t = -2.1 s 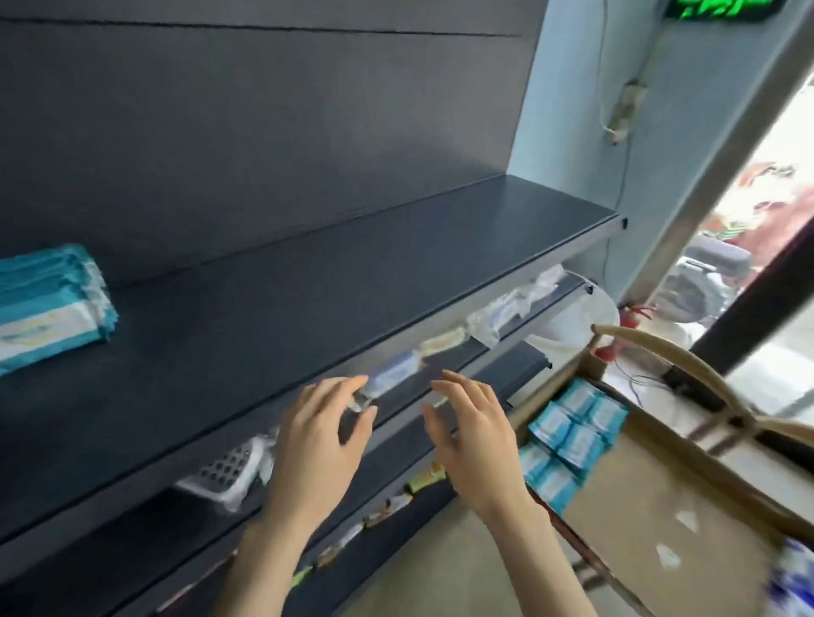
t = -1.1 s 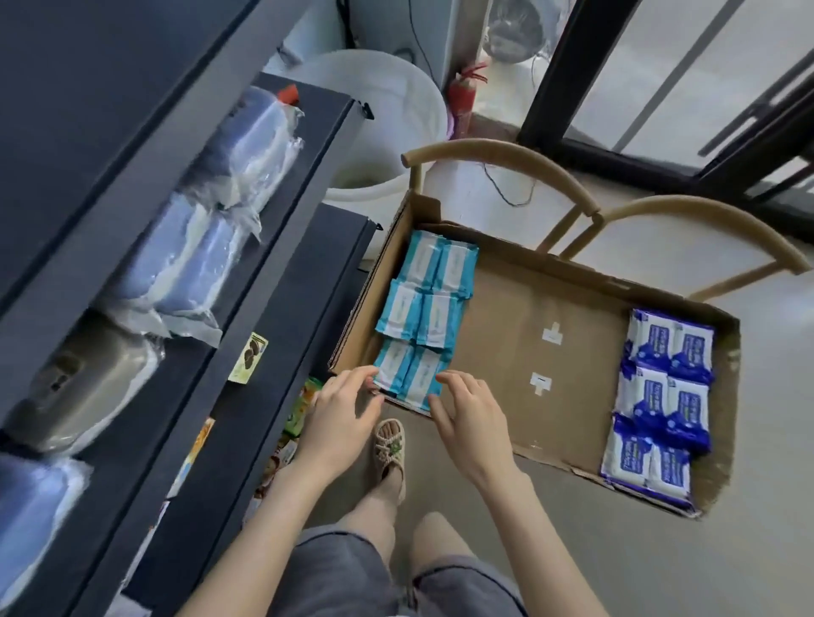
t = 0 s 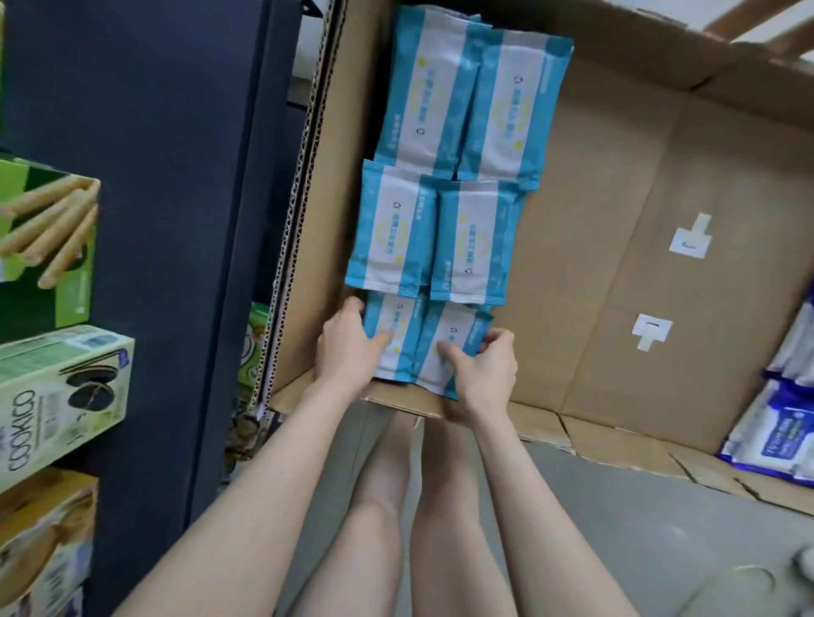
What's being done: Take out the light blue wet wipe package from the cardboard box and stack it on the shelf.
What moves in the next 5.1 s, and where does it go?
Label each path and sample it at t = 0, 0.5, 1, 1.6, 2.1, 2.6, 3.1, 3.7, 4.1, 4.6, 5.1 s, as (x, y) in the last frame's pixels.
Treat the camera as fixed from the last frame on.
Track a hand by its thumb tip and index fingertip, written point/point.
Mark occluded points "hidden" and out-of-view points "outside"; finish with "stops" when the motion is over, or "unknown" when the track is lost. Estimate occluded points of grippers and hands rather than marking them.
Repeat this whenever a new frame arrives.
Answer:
light blue wet wipe package: (396, 333) (401, 374) outside hidden hidden hidden hidden hidden hidden hidden hidden
light blue wet wipe package: (450, 343) (487, 387) outside hidden hidden hidden hidden hidden hidden hidden hidden
left hand: (389, 330)/(370, 318) (390, 351)/(394, 351) outside unknown
right hand: (440, 339)/(477, 337) (491, 379)/(484, 368) outside unknown

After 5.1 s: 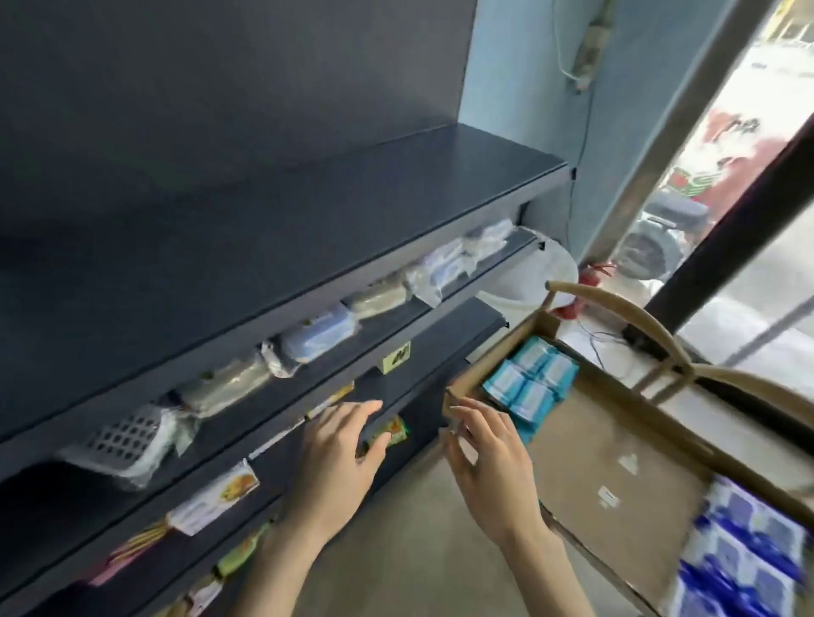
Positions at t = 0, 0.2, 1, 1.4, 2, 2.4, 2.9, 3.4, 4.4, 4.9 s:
light blue wet wipe package: hidden (491, 426) (491, 426) (491, 426) (499, 429) (523, 403) (536, 400) (450, 375) outside outside
light blue wet wipe package: hidden (518, 446) (518, 446) (518, 446) (523, 446) (551, 417) (562, 400) (499, 352) (6, 326) outside
left hand: (392, 426)/(384, 403) (477, 471)/(472, 444) (526, 387)/(525, 380) (502, 418)/(488, 405) (502, 428)/(494, 424) (523, 398)/(526, 399) (543, 382)/(528, 389) (479, 364)/(446, 372) outside outside
right hand: (442, 432)/(444, 414) (523, 493)/(531, 473) (563, 403)/(565, 403) (527, 433)/(538, 440) (522, 445)/(529, 448) (551, 413)/(548, 411) (564, 388)/(551, 393) (488, 343)/(469, 354) (43, 325)/(48, 302) outside

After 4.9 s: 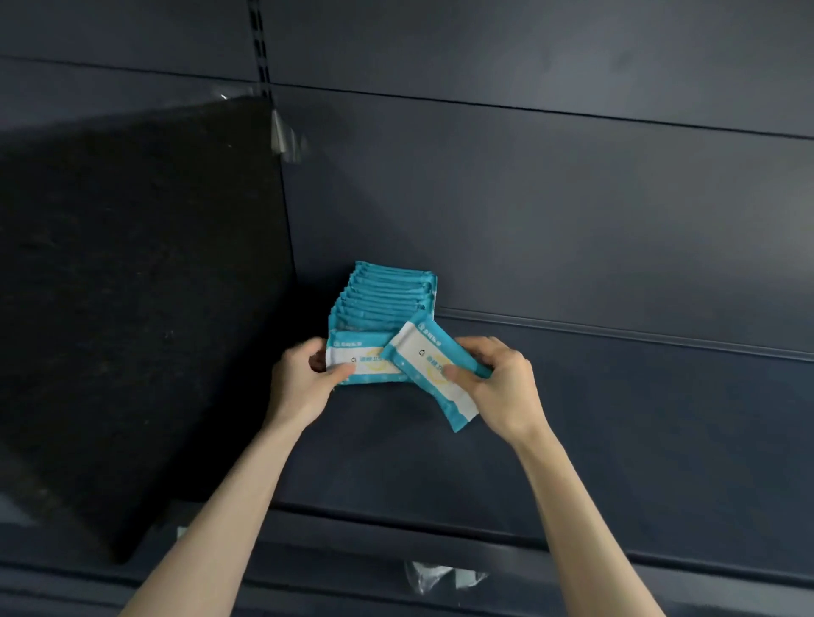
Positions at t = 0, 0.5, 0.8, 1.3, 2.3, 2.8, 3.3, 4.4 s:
light blue wet wipe package: (439, 369) (377, 363) (380, 365) (379, 361) (354, 348) stops
left hand: (351, 366)/(347, 354) (348, 370)/(339, 342) (347, 366)/(334, 350) (346, 360)/(331, 320) (499, 431)/(494, 394) outside outside outside
right hand: (444, 365)/(443, 344) (381, 358)/(391, 334) (383, 372)/(419, 311) (380, 364)/(417, 308) (570, 475)/(590, 454) outside outside outside

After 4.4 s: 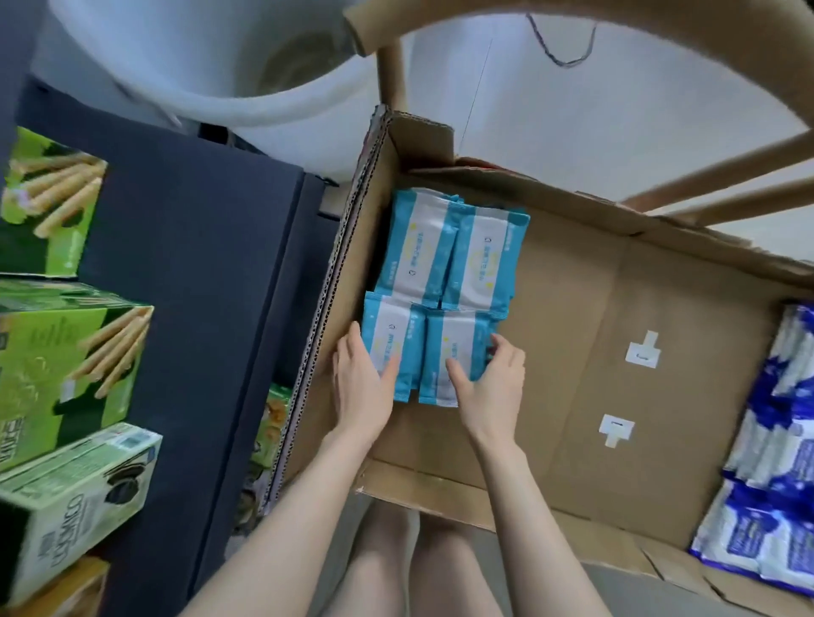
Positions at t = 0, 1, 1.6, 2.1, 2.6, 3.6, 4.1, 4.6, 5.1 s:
light blue wet wipe package: (392, 343) (325, 573) hidden hidden hidden hidden hidden hidden hidden
light blue wet wipe package: (455, 357) (485, 577) hidden hidden hidden hidden hidden hidden hidden
left hand: (392, 349)/(351, 318) outside/(294, 593) unknown
right hand: (452, 358)/(490, 335) (506, 570)/(507, 552) unknown

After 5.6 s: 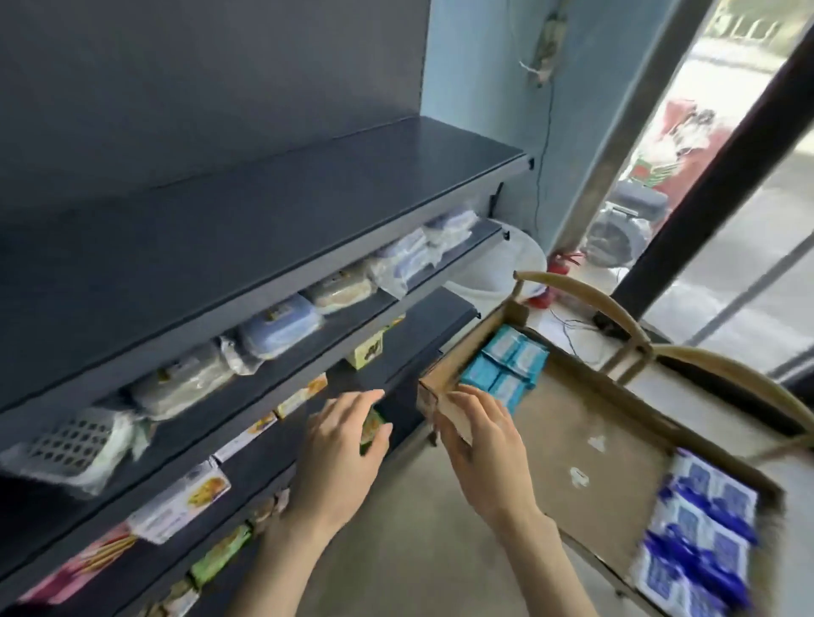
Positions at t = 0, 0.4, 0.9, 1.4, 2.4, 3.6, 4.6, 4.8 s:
light blue wet wipe package: (481, 374) (481, 374) (481, 374) (481, 374) (497, 368) (230, 374) outside outside
light blue wet wipe package: (507, 391) (507, 391) (507, 391) (507, 391) (526, 379) (322, 328) outside outside
left hand: (391, 419)/(384, 392) (504, 413)/(502, 390) (511, 350)/(512, 342) (492, 372)/(484, 362) (499, 368)/(500, 367) (235, 363)/(196, 356) outside outside
right hand: (439, 423)/(443, 400) (550, 434)/(556, 421) (540, 364)/(544, 363) (519, 383)/(527, 385) (527, 376)/(527, 379) (324, 313)/(319, 311) outside outside

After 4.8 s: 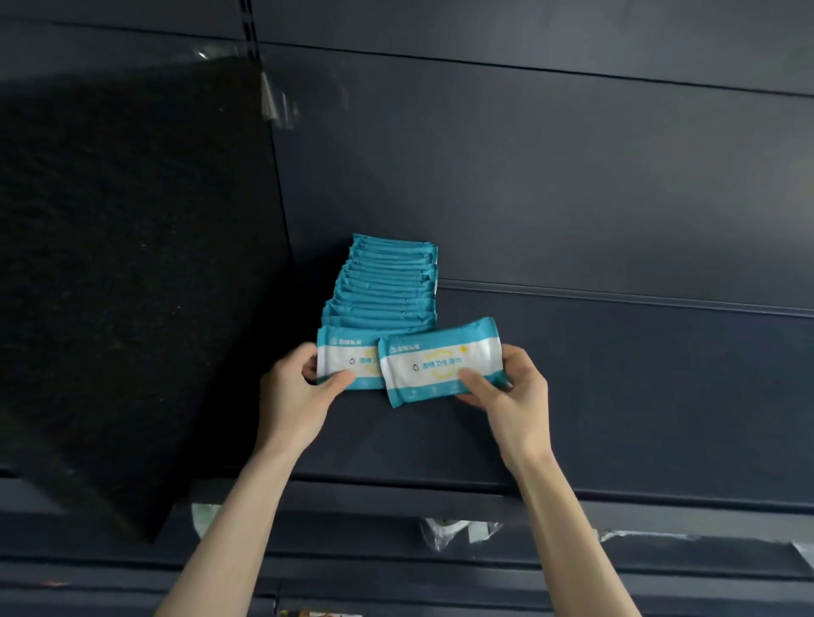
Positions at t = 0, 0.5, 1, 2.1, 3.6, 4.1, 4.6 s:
light blue wet wipe package: (441, 361) (366, 364) (369, 356) (362, 379) hidden hidden hidden
left hand: (348, 372)/(340, 362) (348, 371)/(333, 342) (354, 358)/(331, 333) (523, 439)/(512, 389) outside outside outside
right hand: (463, 371)/(475, 356) (390, 372)/(428, 357) (393, 360)/(433, 307) (579, 456)/(601, 423) outside outside outside

